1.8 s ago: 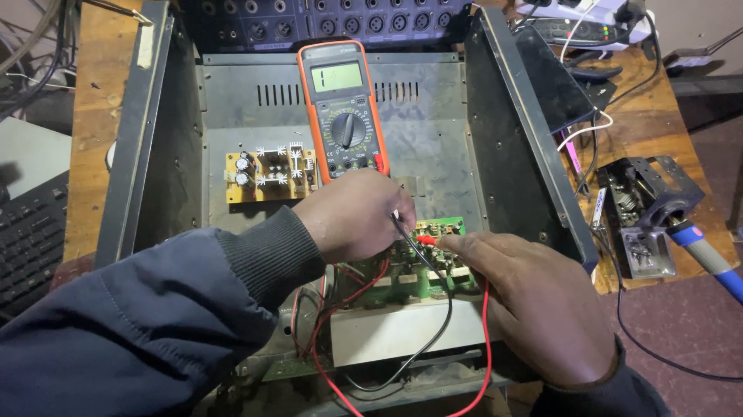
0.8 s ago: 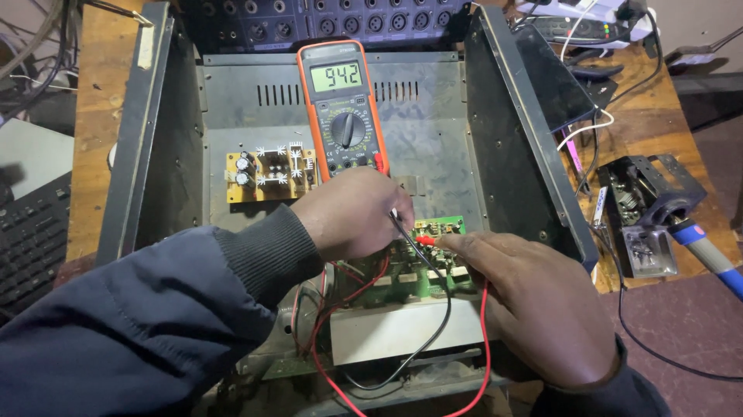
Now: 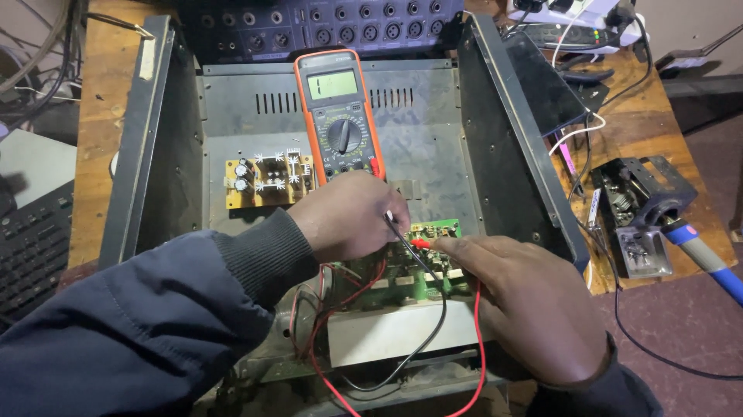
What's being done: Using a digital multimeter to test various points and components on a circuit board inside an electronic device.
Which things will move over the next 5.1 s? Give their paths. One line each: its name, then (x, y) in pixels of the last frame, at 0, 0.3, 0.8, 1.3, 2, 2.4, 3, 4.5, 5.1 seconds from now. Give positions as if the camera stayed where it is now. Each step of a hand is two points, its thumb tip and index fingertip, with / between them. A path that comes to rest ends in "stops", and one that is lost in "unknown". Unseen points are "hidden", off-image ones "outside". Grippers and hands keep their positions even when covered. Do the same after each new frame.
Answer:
red multimeter probe with lead: (428, 244) (431, 243) (431, 249) (429, 249) (426, 248) (424, 251) (413, 254) (421, 272) (423, 262)
left hand: (389, 227)/(401, 244) (386, 228)/(403, 243) (393, 232)/(404, 244) (396, 233)/(404, 245) (397, 234)/(404, 244) (391, 231)/(389, 241) (392, 232)/(395, 234) (395, 243)/(403, 216) (397, 248)/(405, 231)
right hand: (489, 289)/(435, 240) (483, 287)/(439, 238) (469, 290)/(435, 241) (473, 290)/(435, 245) (468, 291)/(430, 246) (427, 294)/(414, 248) (461, 308)/(408, 249) (427, 281)/(408, 254) (424, 277)/(411, 257)

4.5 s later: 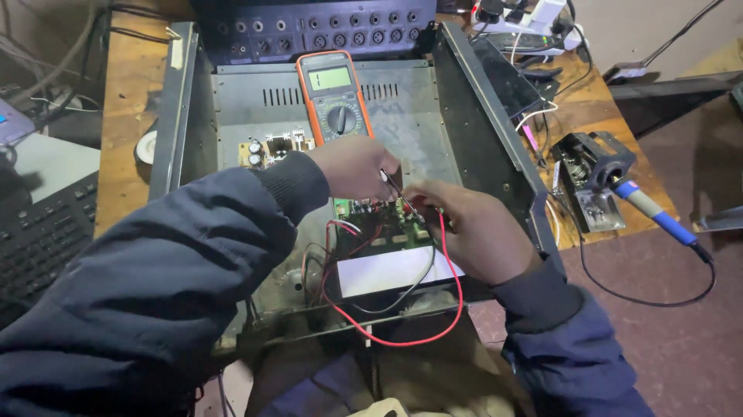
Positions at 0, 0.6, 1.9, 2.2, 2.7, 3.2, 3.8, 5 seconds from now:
red multimeter probe with lead: (416, 206) (417, 203) (428, 211) (429, 213) (417, 210) (413, 201) (408, 201) (404, 206)
black multimeter probe with lead: (384, 176) (385, 177) (389, 204) (387, 203) (383, 199) (385, 189) (392, 173) (390, 179)
left hand: (392, 198)/(397, 179) (394, 198)/(399, 189) (361, 194)/(364, 206) (355, 201)/(365, 197) (355, 197)/(362, 210) (364, 189)/(380, 203) (366, 186)/(387, 183) (374, 187)/(381, 188)
right hand: (421, 216)/(405, 190) (419, 216)/(407, 200) (439, 228)/(426, 212) (437, 226)/(422, 214) (432, 220)/(418, 216) (420, 208)/(408, 204) (416, 196)/(414, 200) (422, 237)/(401, 197)

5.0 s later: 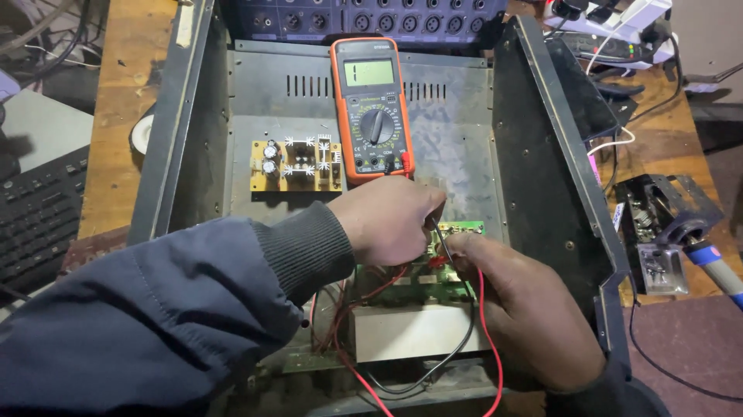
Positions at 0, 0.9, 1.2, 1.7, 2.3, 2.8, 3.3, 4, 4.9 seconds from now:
red multimeter probe with lead: (445, 258) (445, 257) (447, 257) (446, 256) (449, 254) (447, 256) (449, 255) (448, 255) (482, 264)
black multimeter probe with lead: (432, 220) (433, 221) (432, 222) (431, 221) (433, 225) (431, 223) (432, 223) (432, 223) (407, 221)
left hand: (411, 228)/(418, 227) (419, 231)/(422, 228) (421, 231)/(421, 228) (421, 230)/(423, 228) (415, 233)/(421, 231) (416, 232)/(419, 232) (415, 233)/(424, 231) (416, 232)/(423, 229) (394, 210)/(401, 234)
right hand: (462, 301)/(442, 246) (463, 276)/(446, 257) (460, 282)/(447, 258) (468, 278)/(448, 252) (458, 262)/(450, 257) (457, 272)/(452, 261) (459, 268)/(452, 258) (461, 271)/(450, 259) (497, 274)/(479, 266)

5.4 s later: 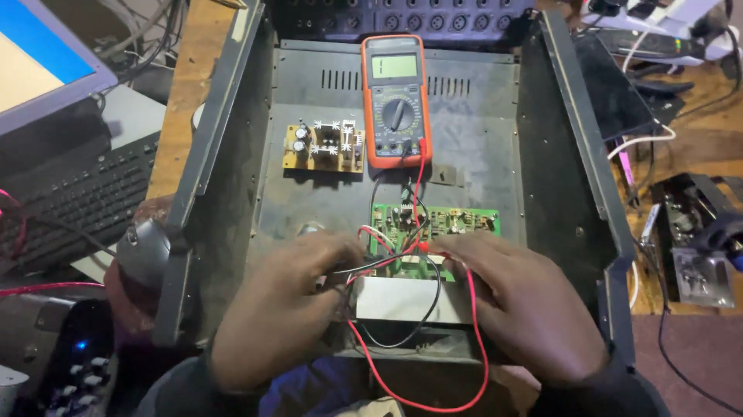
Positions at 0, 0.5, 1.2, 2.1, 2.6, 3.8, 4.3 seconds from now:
red multimeter probe with lead: (437, 250) (418, 249) (425, 248) (462, 249) (449, 244) (442, 250) (448, 256)
black multimeter probe with lead: (330, 275) (332, 240) (329, 260) (285, 214) (274, 218) (277, 266) (277, 261)
left hand: (351, 289)/(358, 283) (340, 251)/(343, 246) (342, 267)/(335, 264) (294, 217)/(315, 218) (294, 220)/(321, 219) (290, 276)/(291, 282) (291, 272)/(292, 280)
right hand: (465, 293)/(423, 248) (441, 296)/(422, 254) (443, 291)/(426, 245) (459, 264)/(459, 250) (451, 262)/(442, 248) (437, 270)/(436, 258) (457, 275)/(443, 255)

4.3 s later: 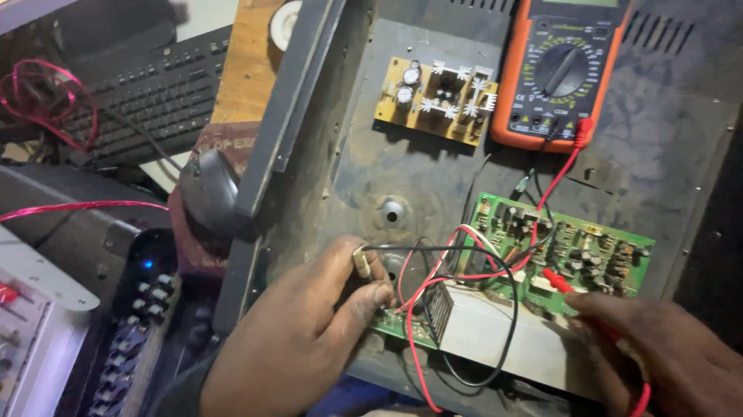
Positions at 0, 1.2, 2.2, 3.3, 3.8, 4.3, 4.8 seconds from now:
red multimeter probe with lead: (583, 301) (543, 296) (524, 287) (529, 304) (529, 295) (536, 282) (563, 267)
black multimeter probe with lead: (363, 264) (368, 289) (376, 299) stops
left hand: (381, 286)/(378, 292) (394, 306)/(395, 305) (395, 307)/(408, 307) (400, 308)/(395, 313) (398, 317)/(405, 293) (400, 313)/(409, 296) (398, 312)/(409, 306)
right hand: (589, 332)/(575, 296) (561, 377)/(533, 317) (532, 366)/(532, 298) (557, 367)/(524, 319) (561, 348)/(533, 296) (586, 351)/(549, 295) (588, 348)/(573, 272)

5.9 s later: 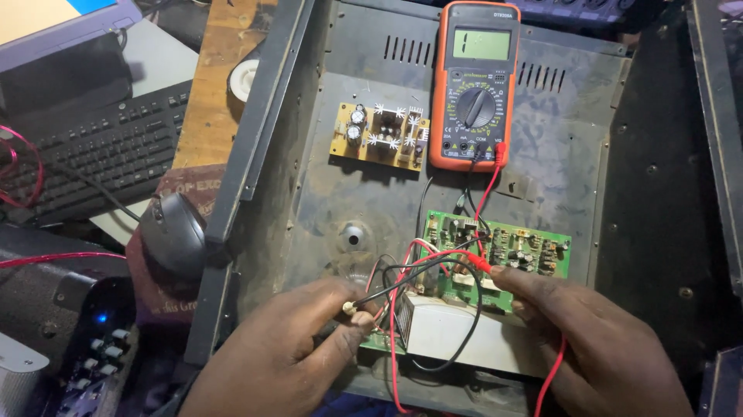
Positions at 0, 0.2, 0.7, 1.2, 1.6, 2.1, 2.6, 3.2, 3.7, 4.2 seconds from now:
red multimeter probe with lead: (492, 271) (491, 272) (491, 272) (491, 271) (491, 272) (492, 273) (491, 273) (513, 285) (539, 282) (552, 264)
right hand: (512, 337)/(499, 280) (517, 336)/(498, 281) (513, 335)/(493, 281) (515, 335)/(494, 280) (517, 336)/(497, 282) (515, 336)/(497, 282) (524, 337)/(499, 283) (523, 315)/(509, 296) (540, 303)/(543, 291) (557, 284)/(544, 259)

